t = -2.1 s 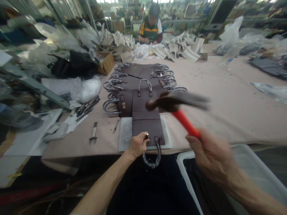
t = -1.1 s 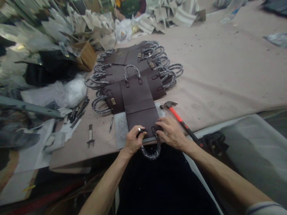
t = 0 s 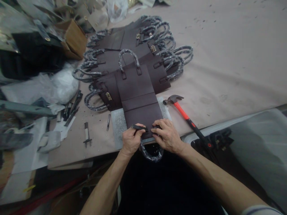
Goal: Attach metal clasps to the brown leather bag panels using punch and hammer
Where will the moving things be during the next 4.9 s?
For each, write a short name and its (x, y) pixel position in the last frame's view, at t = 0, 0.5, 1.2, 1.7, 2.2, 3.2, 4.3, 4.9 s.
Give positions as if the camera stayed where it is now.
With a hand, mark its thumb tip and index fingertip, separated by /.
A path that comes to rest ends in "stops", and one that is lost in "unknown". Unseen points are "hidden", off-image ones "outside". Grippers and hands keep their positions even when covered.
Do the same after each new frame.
red and black claw hammer: (187, 119) (187, 119) (186, 117) (187, 122) (206, 129) (187, 119) stops
dark flat slot punch: (139, 127) (142, 125) (143, 126) (146, 129) (147, 126) (149, 127) hidden (97, 125)
thin round metal punch: (109, 122) (109, 122) (109, 122) (109, 122) (109, 122) (109, 122) (109, 118) (136, 125)
left hand: (143, 128)/(144, 127) (145, 128)/(147, 127) (147, 129)/(148, 127) (148, 130)/(150, 128) (149, 130)/(150, 128) (149, 129)/(150, 127) (109, 123)/(108, 124) (142, 125)/(141, 125)
right hand: (154, 134)/(151, 132) (154, 134)/(151, 132) (184, 121)/(183, 115) (182, 117)/(184, 121) (195, 144)/(201, 146) (155, 129)/(150, 120) (150, 135)/(148, 127) (150, 135)/(147, 127)

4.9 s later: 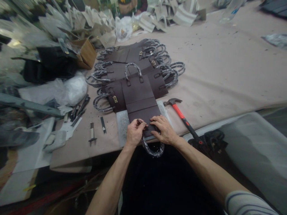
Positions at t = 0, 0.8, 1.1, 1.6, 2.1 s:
red and black claw hammer: (183, 119) (183, 119) (183, 116) (186, 111) (172, 130)
thin round metal punch: (140, 122) (145, 126) (148, 128) stops
left hand: (145, 123)/(144, 123) (146, 125)/(148, 126) (148, 127)/(150, 127) stops
right hand: (152, 132)/(150, 125) (154, 130)/(151, 124) (179, 118)/(180, 116) (180, 119)/(182, 125) (180, 130)/(184, 136)

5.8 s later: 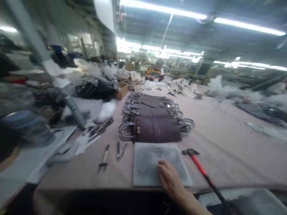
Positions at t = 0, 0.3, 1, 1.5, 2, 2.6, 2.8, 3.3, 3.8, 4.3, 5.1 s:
brown leather bag panel with handles: (157, 129) (157, 129) (173, 129) (184, 157) (175, 167) (171, 161) (175, 149) (162, 143) (156, 142) stops
two-pronged metal punch: (105, 158) (105, 158) (105, 158) (105, 158) (105, 158) (105, 158) (105, 158) (105, 158) (105, 158) (108, 151) (121, 158)
right hand: (160, 171)/(155, 167) (167, 166)/(165, 160) (167, 165)/(166, 159) (189, 164)/(185, 155) (191, 164)/(192, 161) (191, 169)/(195, 168) (191, 144)/(192, 140) (169, 161)/(170, 152) (165, 171)/(165, 158) stops

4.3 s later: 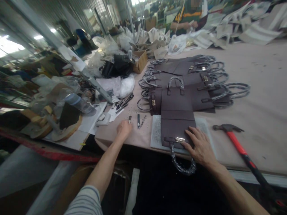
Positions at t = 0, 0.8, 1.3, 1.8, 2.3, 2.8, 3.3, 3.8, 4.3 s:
two-pronged metal punch: (130, 121) (140, 127) (139, 129) (154, 135) (156, 136) (156, 138) (158, 137) (161, 136) (164, 136)
left hand: (133, 124)/(130, 126) (143, 127)/(141, 126) (145, 131)/(143, 128) (162, 137)/(159, 134) (162, 138)/(160, 135) (162, 139)/(161, 137) (163, 138)/(163, 136) (166, 137)/(167, 136) (167, 138)/(169, 137)

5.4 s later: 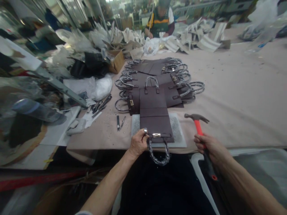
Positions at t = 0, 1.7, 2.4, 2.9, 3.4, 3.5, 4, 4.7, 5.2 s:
red and black claw hammer: (201, 137) (203, 130) (204, 138) stops
two-pronged metal punch: (146, 131) (146, 131) (135, 133) (135, 132) (159, 132) (158, 131) (158, 131) (159, 134) (161, 135)
left hand: (146, 134)/(148, 132) (147, 134)/(149, 130) (143, 134)/(143, 134) (145, 132)/(141, 130) (166, 134)/(165, 131) (166, 133)/(165, 131) (166, 132)/(164, 130) (167, 135)/(166, 133) (168, 137)/(168, 134)
right hand: (195, 133)/(198, 135) (196, 128)/(194, 126) (166, 140)/(165, 131) (176, 144)/(171, 140) (175, 143)/(170, 140) stops

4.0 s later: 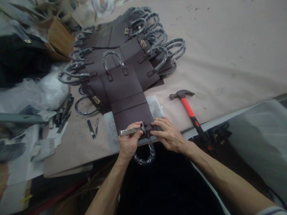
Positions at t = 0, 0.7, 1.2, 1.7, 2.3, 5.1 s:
two-pronged metal punch: (132, 131) (135, 135) (138, 135) (139, 134) (148, 129) (90, 132)
left hand: (142, 130)/(140, 127) (145, 133)/(143, 129) (147, 133)/(146, 129) (147, 131)/(147, 129) (151, 129)/(152, 128) (95, 130)/(97, 135)
right hand: (158, 135)/(150, 133) (158, 135)/(150, 134) (158, 135)/(151, 134) (159, 135)/(152, 133) (190, 120)/(192, 113) (153, 133)/(148, 124)

